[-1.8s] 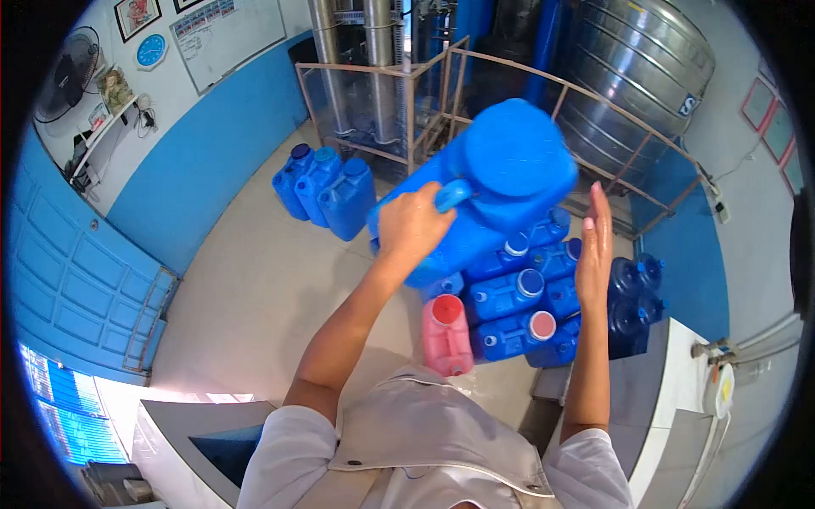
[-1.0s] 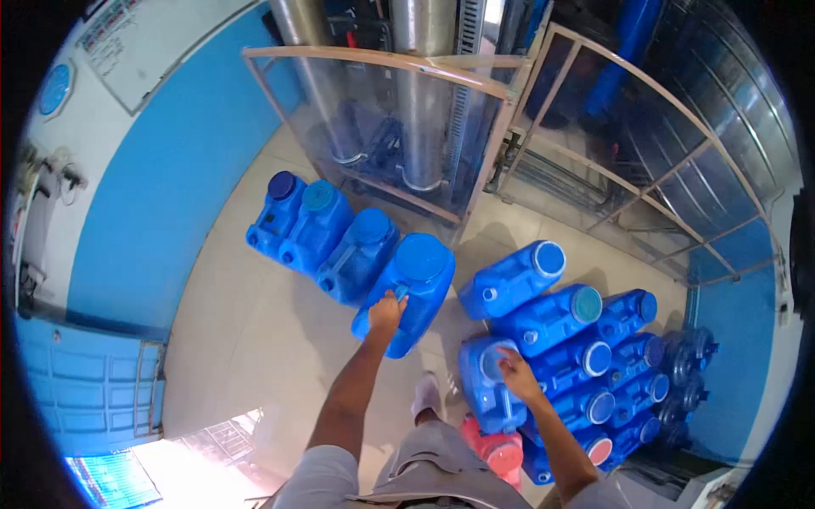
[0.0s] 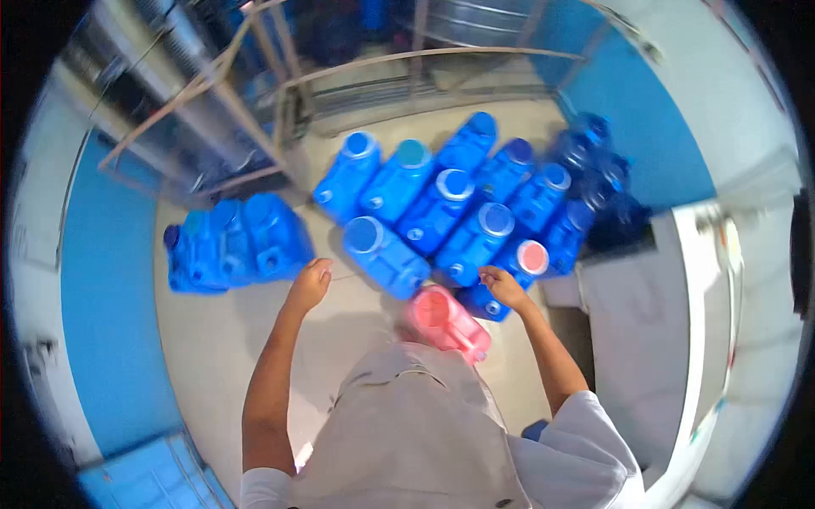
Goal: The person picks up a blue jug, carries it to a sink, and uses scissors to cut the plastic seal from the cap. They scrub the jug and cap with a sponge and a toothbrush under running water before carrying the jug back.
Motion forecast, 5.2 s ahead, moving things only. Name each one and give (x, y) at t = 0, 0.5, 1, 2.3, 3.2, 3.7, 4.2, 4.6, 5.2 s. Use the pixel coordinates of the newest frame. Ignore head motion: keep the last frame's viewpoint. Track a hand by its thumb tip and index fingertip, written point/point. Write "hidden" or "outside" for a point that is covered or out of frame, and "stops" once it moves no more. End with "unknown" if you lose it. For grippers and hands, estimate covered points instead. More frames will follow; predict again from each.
dark blue plastic jug: (567, 237) (567, 237) (566, 237) (779, 321) (717, 398) (710, 393) (715, 394) stops
teal-handled scissors: hidden hidden hidden (709, 434) (703, 436) (738, 374) stops
large round blue lid: (579, 215) (579, 215) (579, 215) hidden (705, 420) stops
left hand: (329, 269)/(330, 258) (573, 257)/(572, 257) (577, 245)/(567, 240) unknown
right hand: (484, 273)/(479, 267) (687, 283)/(687, 274) (690, 261)/(688, 245) (714, 403)/(715, 402) (697, 439)/(695, 443) (732, 371)/(731, 370) (733, 373)/(731, 376) stops

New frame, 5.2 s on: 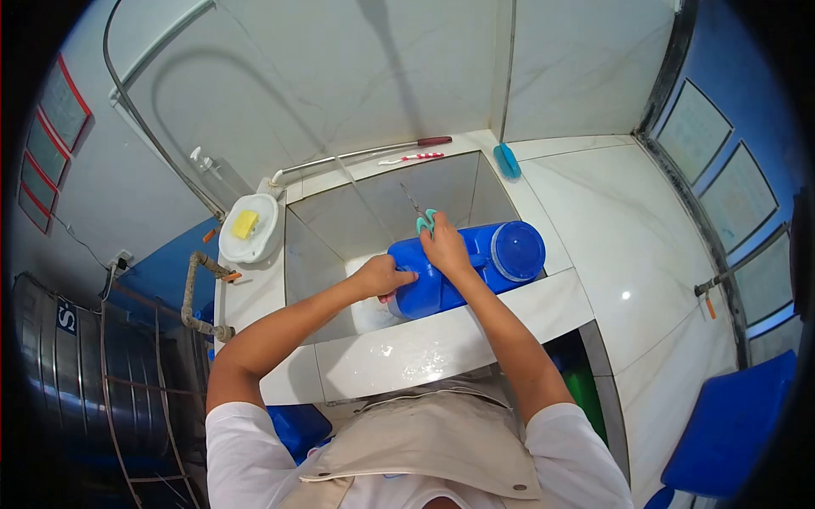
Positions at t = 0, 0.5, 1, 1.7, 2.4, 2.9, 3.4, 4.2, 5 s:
teal-handled scissors: (422, 216) (421, 214) (419, 215) (367, 270) (352, 272) (368, 242) (359, 284) (353, 298) (349, 258)
small blue cap: (401, 272) (402, 275) (400, 265) (347, 242) (332, 245) (346, 250) (330, 256) (339, 256) (324, 270)
left hand: (415, 274)/(398, 275) (398, 258)/(406, 283) (407, 277)/(395, 269) (360, 250)/(355, 243) (346, 255)/(336, 243) (343, 247)/(351, 238) (349, 262)/(342, 253) (356, 266)/(351, 256) (339, 277)/(334, 266)
right hand: (424, 225)/(434, 215) (425, 226)/(434, 213) (424, 225)/(432, 215) (393, 256)/(380, 305) (384, 255)/(365, 308) (358, 255)/(371, 239) (374, 276)/(370, 313) (365, 293)/(360, 324) (338, 272)/(349, 266)

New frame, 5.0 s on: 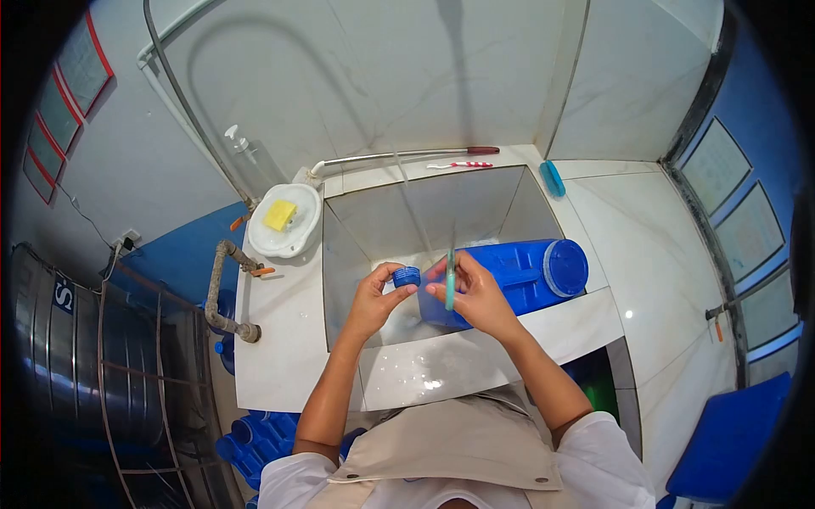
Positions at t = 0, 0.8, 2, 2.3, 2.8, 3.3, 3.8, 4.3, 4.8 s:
dark blue plastic jug: (508, 280) (508, 280) (508, 280) (508, 280) (508, 280) (450, 291) (408, 304) stops
teal-handled scissors: (451, 268) (396, 257) (412, 230) (430, 219) (536, 211) (522, 242) (437, 263) (477, 213) (441, 265)
small blue cap: (406, 277) (390, 275) (428, 277) (413, 264) (325, 290) (298, 317) stops
large round blue lid: (567, 267) (567, 267) (567, 267) (567, 267) (567, 267) (497, 280) (439, 296) (445, 293) (433, 294)
left hand: (414, 285)/(408, 273) (394, 274)/(397, 261) (427, 272)/(436, 249) (403, 249)/(407, 242) (335, 285)/(315, 267) (347, 277)/(329, 262) (419, 293)/(408, 277) (445, 281)/(425, 264) (423, 293)/(397, 281)
right hand: (428, 282)/(433, 275) (408, 265)/(409, 252) (419, 233)/(426, 224) (436, 226)/(441, 212) (533, 212)/(541, 211) (512, 247)/(512, 249) (427, 261)/(433, 253) (479, 201)/(461, 198) (433, 261)/(439, 245)

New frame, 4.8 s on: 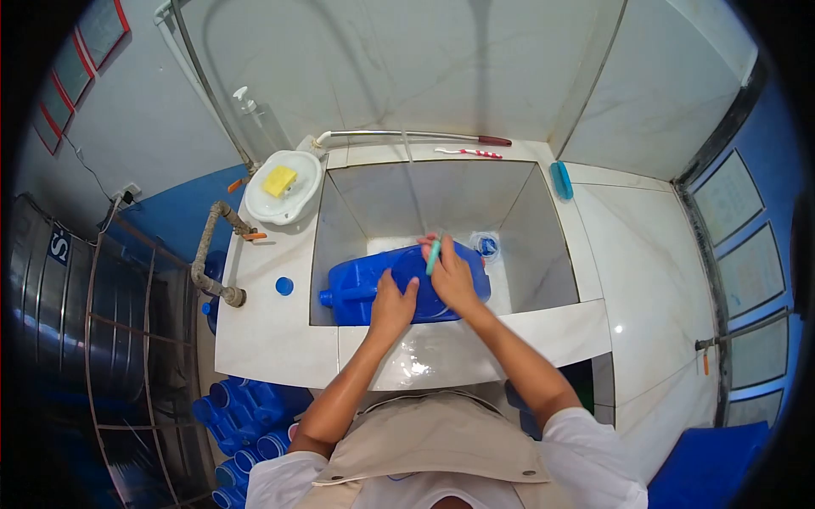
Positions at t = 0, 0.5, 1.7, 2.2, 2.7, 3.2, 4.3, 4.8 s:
teal-handled scissors: (434, 251) (438, 211) (406, 263) (414, 283) (402, 289) (419, 268) (372, 235) (394, 222)
large round blue lid: (423, 280) (424, 279) (347, 249) (360, 241) (367, 252) (360, 254) (356, 253) (379, 239)
left hand: (412, 277)/(388, 262) (429, 320)/(429, 330) (351, 258)/(340, 250) (357, 259)/(351, 248) (365, 262)/(357, 257) (366, 268)/(357, 257) (364, 263)/(355, 253) (386, 249)/(380, 240)
right hand: (427, 246)/(435, 230) (431, 207)/(421, 202) (396, 260)/(393, 297) (421, 266)/(409, 326) (391, 288)/(397, 325) (385, 276)/(400, 293) (381, 246)/(375, 227) (405, 228)/(404, 211)

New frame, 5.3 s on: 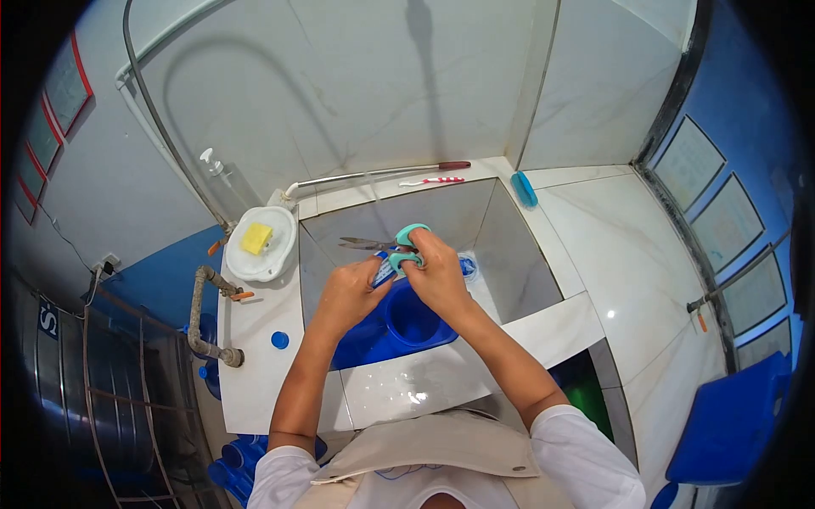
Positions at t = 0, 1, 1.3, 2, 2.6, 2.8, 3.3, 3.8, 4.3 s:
teal-handled scissors: (393, 247) (350, 265) (292, 323) (280, 320) stops
large round blue lid: (386, 267) (268, 239) (230, 293) (267, 268) (328, 238) (339, 235) (334, 231) (370, 236) (338, 244)
yellow sponge: (256, 238) (256, 238) (256, 238) (275, 249) (346, 229) (344, 211) (369, 230) (357, 217) (347, 204)
left hand: (390, 275)/(382, 262) (228, 237)/(239, 227) (204, 292)/(210, 281) (238, 259)/(255, 247) (293, 225)/(319, 218) (303, 222)/(330, 215) (291, 218)/(314, 209) (308, 233)/(341, 225) (297, 229)/(325, 221)
right hand: (408, 255)/(408, 241) (352, 268)/(349, 247) (283, 312)/(285, 307) (270, 259)/(259, 236) (348, 235)/(343, 214) (339, 223)/(336, 204) (369, 233)/(365, 218) (334, 217)/(336, 212) (333, 213)/(338, 210)

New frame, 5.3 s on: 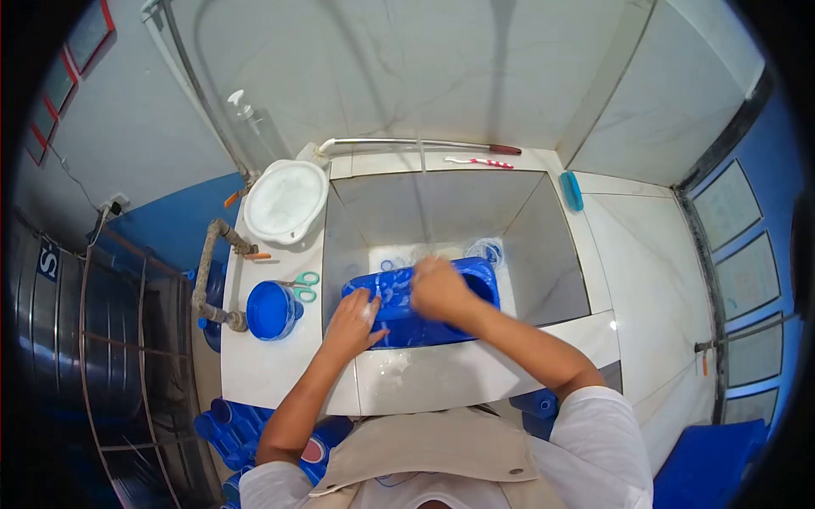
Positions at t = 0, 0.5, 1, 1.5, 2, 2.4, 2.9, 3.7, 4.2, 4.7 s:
dark blue plastic jug: (414, 305) (445, 266) (437, 251) (406, 272) (409, 281) (406, 286) (423, 292) (427, 280) (404, 281) (425, 272)
yellow sponge: (489, 183) (519, 187) (446, 201) (431, 282) (425, 271) (458, 268) (496, 230) (466, 221) (446, 215) (468, 194)
left hand: (382, 323)/(376, 294) (435, 252)/(428, 236) (427, 226)/(411, 220) (360, 250)/(348, 264) (360, 256)/(353, 272) (360, 257)/(354, 272) (394, 295)/(378, 285) (412, 239)/(404, 239) (377, 262)/(360, 233) (434, 242)/(419, 220)
right hand: (413, 294)/(421, 288) (513, 197)/(516, 188) (434, 226)/(429, 217) (423, 298)/(413, 285) (419, 297)/(414, 281) (439, 292)/(453, 269) (485, 242)/(482, 234) (460, 260)/(456, 257) (433, 226)/(435, 218) (457, 209)/(459, 204)

